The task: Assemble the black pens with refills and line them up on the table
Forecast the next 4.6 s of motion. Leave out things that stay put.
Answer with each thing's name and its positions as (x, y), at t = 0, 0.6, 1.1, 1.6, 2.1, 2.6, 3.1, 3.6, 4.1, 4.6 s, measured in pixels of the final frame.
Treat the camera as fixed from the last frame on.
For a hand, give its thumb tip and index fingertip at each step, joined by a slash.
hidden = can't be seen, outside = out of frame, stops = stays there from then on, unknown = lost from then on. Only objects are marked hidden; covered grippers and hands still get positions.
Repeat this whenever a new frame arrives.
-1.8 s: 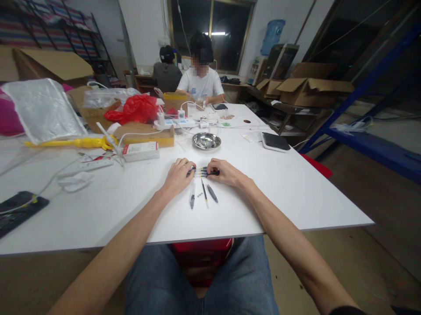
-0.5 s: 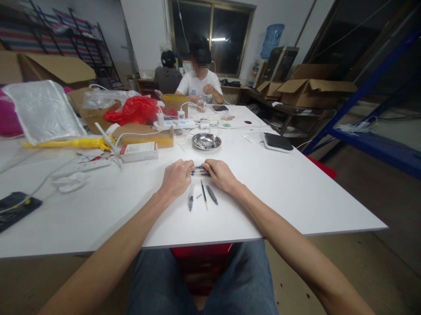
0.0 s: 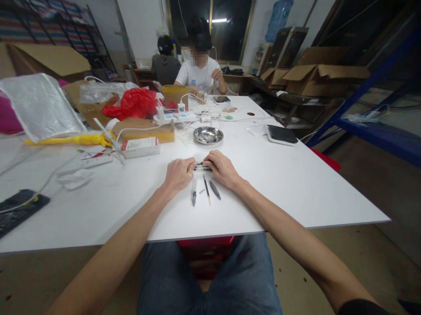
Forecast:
left hand: (193, 164)/(193, 171) (195, 165)/(194, 171) (194, 164)/(193, 168) (195, 163)/(194, 170) (196, 164)/(195, 170) (195, 163)/(195, 170) (195, 162)/(195, 170) (195, 163)/(194, 171) (195, 162)/(194, 170) (197, 161)/(201, 162)

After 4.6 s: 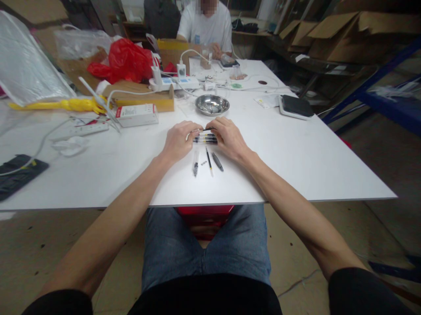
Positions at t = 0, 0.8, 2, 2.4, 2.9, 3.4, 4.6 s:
black pen with clear barrel: (201, 130) (188, 123) hidden hidden hidden hidden (192, 129)
black pen grip section: hidden (228, 117) (216, 136) (214, 143) hidden hidden (220, 140)
left hand: (198, 130)/(202, 132) (198, 125)/(197, 131) (193, 127)/(194, 133) (193, 126)/(194, 132) (193, 127)/(194, 133) (194, 128)/(194, 135) (197, 133)/(197, 136)
right hand: (211, 130)/(204, 132) (221, 120)/(220, 124) (206, 137)/(209, 143) (205, 146)/(201, 150) (202, 151)/(199, 156) (215, 139)/(217, 148) (211, 124)/(216, 140)

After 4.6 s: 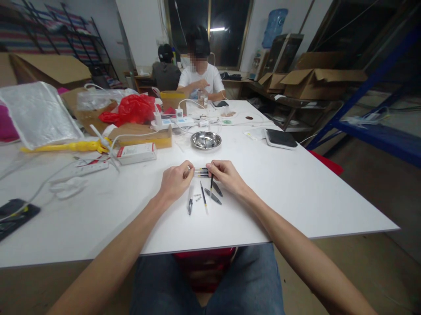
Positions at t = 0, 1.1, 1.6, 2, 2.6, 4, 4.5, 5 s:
black pen with clear barrel: (187, 172) (179, 201) stops
black pen with clear barrel: (201, 169) (201, 169) (200, 167) (200, 169) (201, 170) (200, 167) (197, 170) (184, 164)
black ink refill: hidden hidden hidden hidden hidden hidden (204, 168) (196, 158)
black pen grip section: (212, 182) (222, 187) stops
left hand: (193, 169)/(192, 172) (187, 178)/(184, 183) (197, 171)/(196, 166) (192, 169)/(193, 174) (191, 171)/(191, 178) (191, 170)/(201, 166) (196, 171)/(195, 175) (186, 164)/(187, 168)
right hand: (204, 164)/(210, 177) (211, 174)/(212, 174) (210, 168)/(209, 169) (207, 166)/(210, 175) (202, 173)/(200, 169) (208, 171)/(200, 170) (214, 166)/(212, 169) (203, 172)/(207, 180)

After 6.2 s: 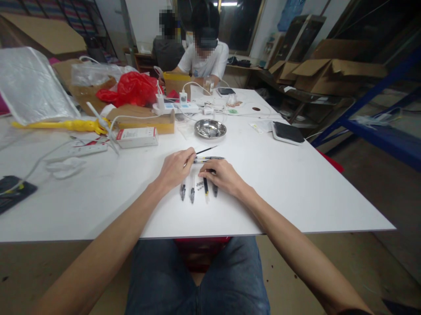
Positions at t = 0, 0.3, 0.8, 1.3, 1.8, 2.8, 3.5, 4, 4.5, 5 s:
black pen with clear barrel: hidden hidden hidden hidden (175, 180) (177, 191) stops
black pen with clear barrel: (209, 157) (209, 157) (209, 157) (209, 157) (209, 157) (206, 156) (209, 157) (198, 159) (195, 157) (195, 157)
black ink refill: (205, 150) (207, 151) (209, 154) (225, 147) (212, 180) (209, 182) stops
black pen grip section: (223, 166) (226, 164) (225, 176) stops
left hand: (195, 156)/(195, 161) (195, 157)/(194, 163) (197, 158)/(195, 165) (199, 159)/(197, 163) (181, 162)/(181, 162) (197, 160)/(197, 155) (204, 160)/(197, 164) (195, 157)/(192, 166) stops
right hand: (199, 174)/(201, 176) (224, 162)/(219, 163) (225, 166)/(223, 168) (232, 139)/(232, 148) (207, 169)/(206, 169) (220, 156)/(217, 158) (212, 152)/(212, 166) (211, 162)/(210, 154) (202, 249)/(195, 236) outside

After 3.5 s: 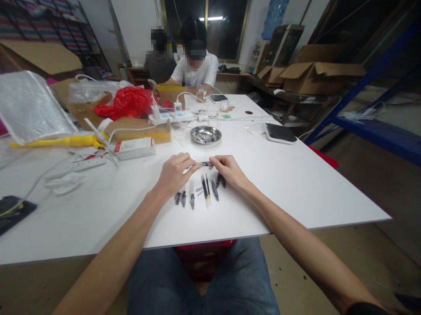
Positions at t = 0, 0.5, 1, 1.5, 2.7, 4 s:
left hand: (201, 166)/(196, 170) (193, 163)/(191, 172) (193, 162)/(192, 170) (193, 163)/(192, 171) (190, 165)/(192, 171) (195, 163)/(189, 173)
right hand: (209, 157)/(210, 170) (208, 167)/(207, 159) (206, 255)/(199, 243) outside (202, 166)/(201, 167) (210, 167)/(203, 169)

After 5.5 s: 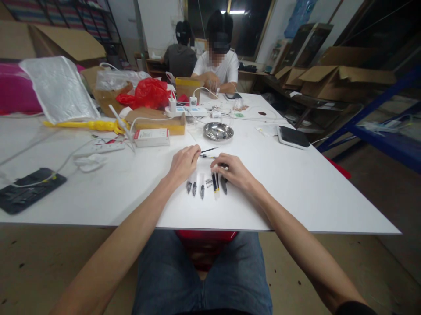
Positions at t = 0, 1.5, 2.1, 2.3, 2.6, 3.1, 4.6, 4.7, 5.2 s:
black pen with clear barrel: (196, 154) (191, 176) (186, 181) (186, 181) (186, 181) (186, 181) hidden hidden hidden
black ink refill: (209, 150) (221, 177) (221, 181) stops
black pen grip section: (224, 166) (234, 182) (235, 180) (235, 180) (235, 180) (235, 180) hidden hidden hidden
left hand: (199, 152)/(201, 155) (191, 160)/(193, 156) (198, 157)/(196, 162) (194, 149)/(193, 155) (193, 150)/(193, 156) (193, 153)/(192, 158) (212, 160)/(210, 160) (211, 160)/(209, 160) (201, 161)/(203, 165)
right hand: (213, 168)/(213, 169) (214, 166)/(215, 164) (197, 268)/(195, 261) (214, 243)/(212, 235) (195, 258)/(195, 252) (205, 281)/(201, 281) (213, 154)/(213, 163) (214, 155)/(212, 163) (208, 161)/(208, 163)

